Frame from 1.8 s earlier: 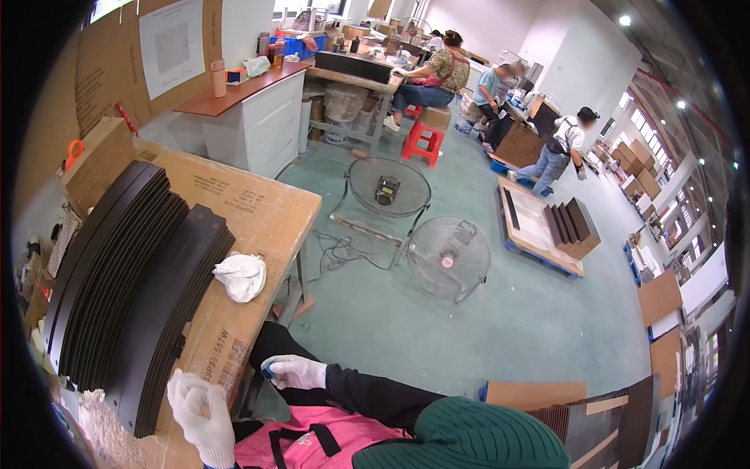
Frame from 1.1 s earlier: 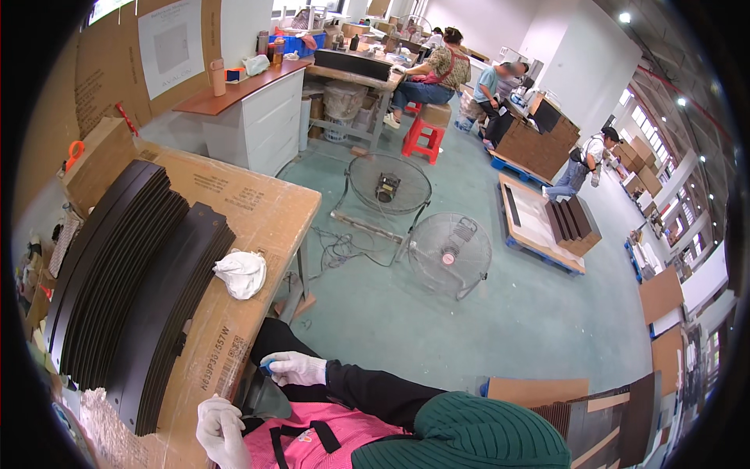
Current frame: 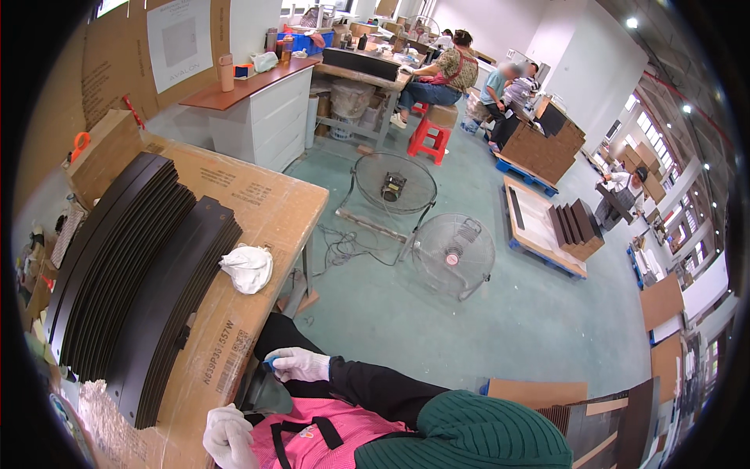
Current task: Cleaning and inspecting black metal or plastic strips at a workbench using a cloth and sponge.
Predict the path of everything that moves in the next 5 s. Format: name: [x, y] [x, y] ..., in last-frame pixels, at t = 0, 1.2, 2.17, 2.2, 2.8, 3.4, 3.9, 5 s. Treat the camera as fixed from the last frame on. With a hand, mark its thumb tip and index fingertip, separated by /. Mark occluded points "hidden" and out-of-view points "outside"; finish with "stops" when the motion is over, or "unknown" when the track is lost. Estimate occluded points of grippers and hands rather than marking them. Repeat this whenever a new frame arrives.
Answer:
small blue tool: [271, 363] [273, 361] [142, 451] stops
white cloth: [247, 269] [247, 269] [247, 269] [247, 269] [247, 269] [269, 251] [211, 360] [309, 214]
long black strip: [168, 290] [168, 290] [168, 290] [168, 290] [168, 290] [184, 303] [243, 327] [246, 328]
left hand: [230, 418]/[248, 433] [232, 417]/[251, 435] [243, 467]/outside [239, 468]/outside [162, 378]/[135, 360] [172, 385]/[142, 374] [231, 396]/[198, 379] [231, 401]/[201, 383]
right hand: [274, 362]/[265, 360] [275, 360]/[267, 356] [151, 452]/[144, 439] [149, 448]/[142, 436] [211, 328]/[204, 311] [266, 248]/[270, 242] [216, 359]/[215, 352] [301, 198]/[306, 192]

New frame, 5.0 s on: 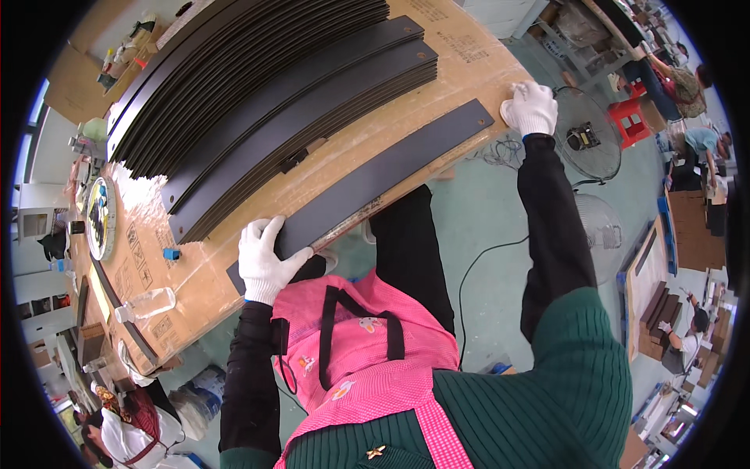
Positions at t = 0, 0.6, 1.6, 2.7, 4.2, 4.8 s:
white cloth: [513, 109] [515, 97] [438, 127] [442, 134] [267, 244] [234, 275]
left hand: [303, 252]/[280, 220] [302, 252]/[279, 220] [305, 251]/[278, 221] [308, 247]/[281, 218] [261, 289]/[233, 262] [254, 281]/[231, 258]
right hand: [515, 87]/[521, 85] [503, 81]/[505, 84] [437, 123]/[441, 124] [434, 134]/[439, 132] [267, 251]/[270, 240] [244, 294]/[237, 284]

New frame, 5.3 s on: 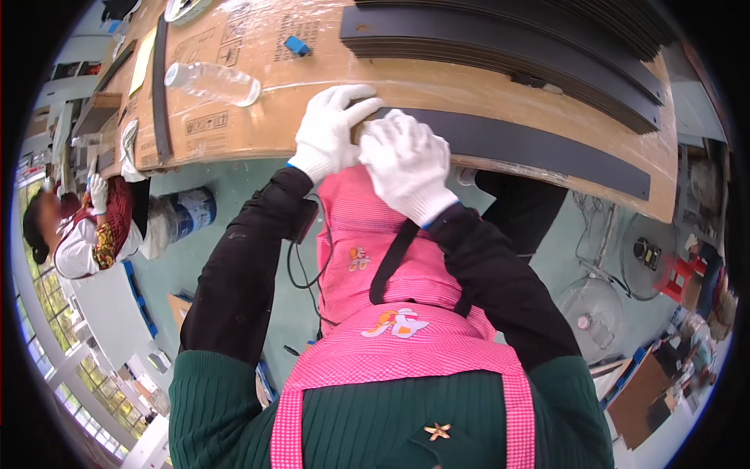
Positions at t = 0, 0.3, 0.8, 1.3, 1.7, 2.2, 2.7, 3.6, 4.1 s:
white cloth: [384, 129] [556, 150] [613, 174] [628, 177] [471, 114] [437, 116] [480, 119] [644, 211] [477, 273]
long black strip: [516, 141] [516, 141] [516, 141] [516, 141] [516, 141] [516, 141] [516, 141] [519, 152] [553, 191]
right hand: [382, 152]/[385, 137] [538, 153]/[539, 140] [595, 166]/[598, 162] [613, 161]/[612, 163] [479, 124]/[478, 121] [439, 123]/[449, 118] [468, 120]/[472, 120] [642, 203]/[645, 205] [490, 271]/[494, 265]

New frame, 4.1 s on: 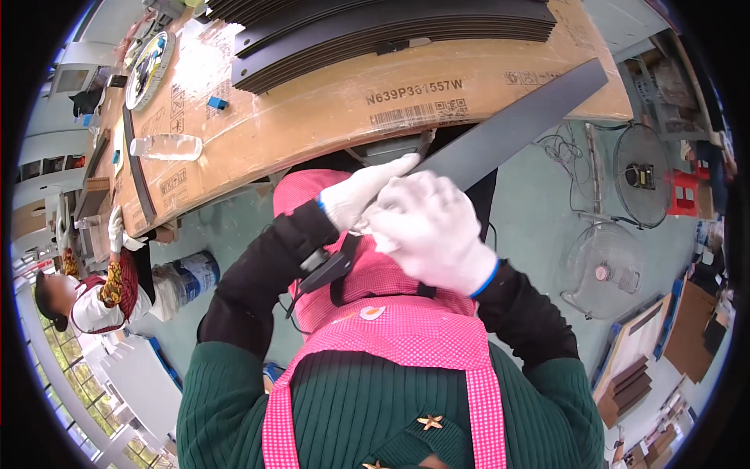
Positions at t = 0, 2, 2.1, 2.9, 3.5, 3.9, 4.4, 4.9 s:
white cloth: [384, 225] [463, 88] [488, 84] [514, 81] [432, 82] [453, 76] [509, 73] [502, 79]
long black strip: [492, 141] [396, 114] stops
clear plastic bottle with white cap: [166, 147] [166, 147] [166, 147] [166, 147] [166, 147] [166, 147] [166, 147] [184, 143]
left hand: [405, 152]/[436, 186] [358, 131]/[352, 87] [367, 127]/[363, 85] [372, 126]/[364, 86] [380, 124]/[369, 87] [370, 121]/[360, 90] [172, 154]/[148, 166] [186, 128]/[172, 121]
right hand: [399, 220]/[399, 213] [485, 88]/[488, 89] [488, 87]/[490, 91] [507, 83]/[508, 81] [423, 88]/[433, 88] [452, 81]/[460, 81] [502, 69]/[505, 71] [500, 79]/[499, 77]

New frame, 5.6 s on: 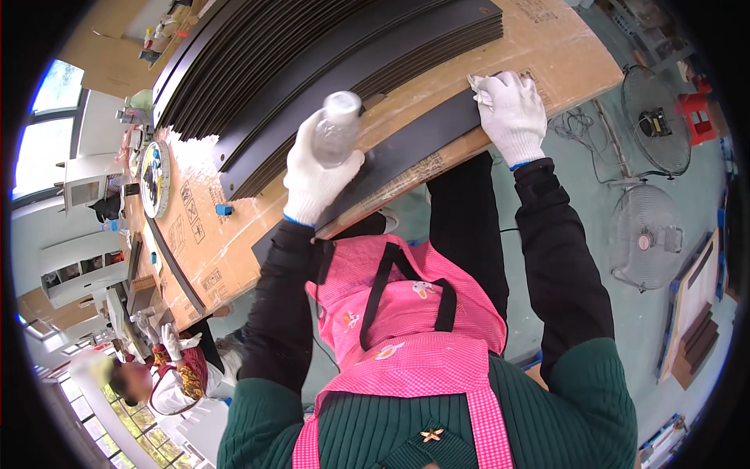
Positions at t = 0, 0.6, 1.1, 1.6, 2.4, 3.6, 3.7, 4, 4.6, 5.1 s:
white cloth: [483, 89] [479, 90] [445, 105] [402, 128] [373, 159] [355, 170] [345, 181] [345, 184] [277, 253] [276, 252]
clear plastic bottle with white cap: [335, 132] [370, 134] [342, 167] [285, 189] [283, 229] [271, 241] [268, 241] [229, 254] [219, 249] [206, 267]
left hand: [354, 153]/[327, 116] [353, 151]/[368, 113] [340, 190]/[333, 147] [310, 212]/[275, 169] [290, 244]/[278, 210] [278, 259]/[265, 227] [278, 259]/[263, 227] [251, 261]/[221, 238] [243, 251]/[212, 237] [226, 249]/[204, 254]
right hand: [484, 95]/[488, 86] [477, 90]/[485, 91] [444, 107]/[454, 105] [407, 130]/[409, 124] [374, 166]/[376, 160] [355, 177]/[362, 172] [348, 186]/[356, 182] [343, 192]/[350, 185] [284, 256]/[283, 252] [285, 253]/[275, 254]

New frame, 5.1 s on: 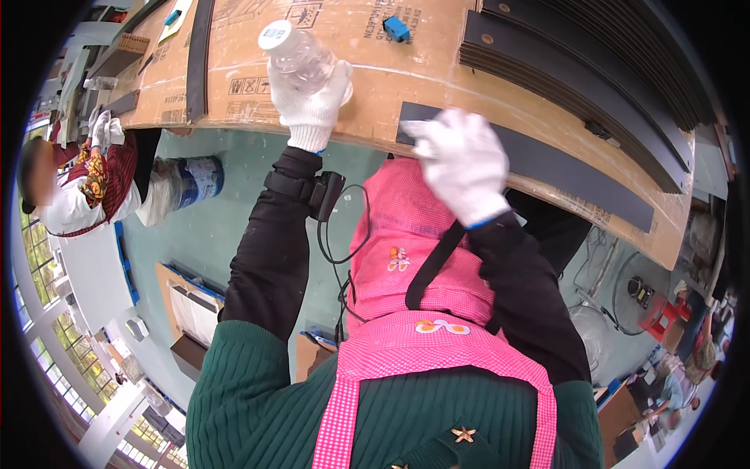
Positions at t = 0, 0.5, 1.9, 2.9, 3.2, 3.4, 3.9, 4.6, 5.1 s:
white cloth: [420, 132] [429, 122] [582, 174] [646, 219] [606, 191] [641, 218] [640, 222] [553, 171] [490, 154]
clear plastic bottle with white cap: [300, 59] [300, 65] [251, 74] [252, 65] [245, 69] [249, 65] [253, 64] [272, 65] [284, 62]
left hand: [349, 66]/[300, 42] [345, 75]/[328, 57] [290, 74]/[285, 73] [290, 67]/[280, 64] [284, 69]/[273, 66] [288, 68]/[277, 63] [292, 67]/[276, 59] [312, 69]/[301, 61] [332, 72]/[313, 69]
right hand: [430, 143]/[417, 132] [430, 130]/[433, 126] [584, 179]/[587, 179] [645, 216]/[647, 216] [596, 197]/[605, 192] [634, 220]/[641, 215] [634, 225]/[639, 221] [554, 181]/[551, 173] [496, 168]/[495, 158]

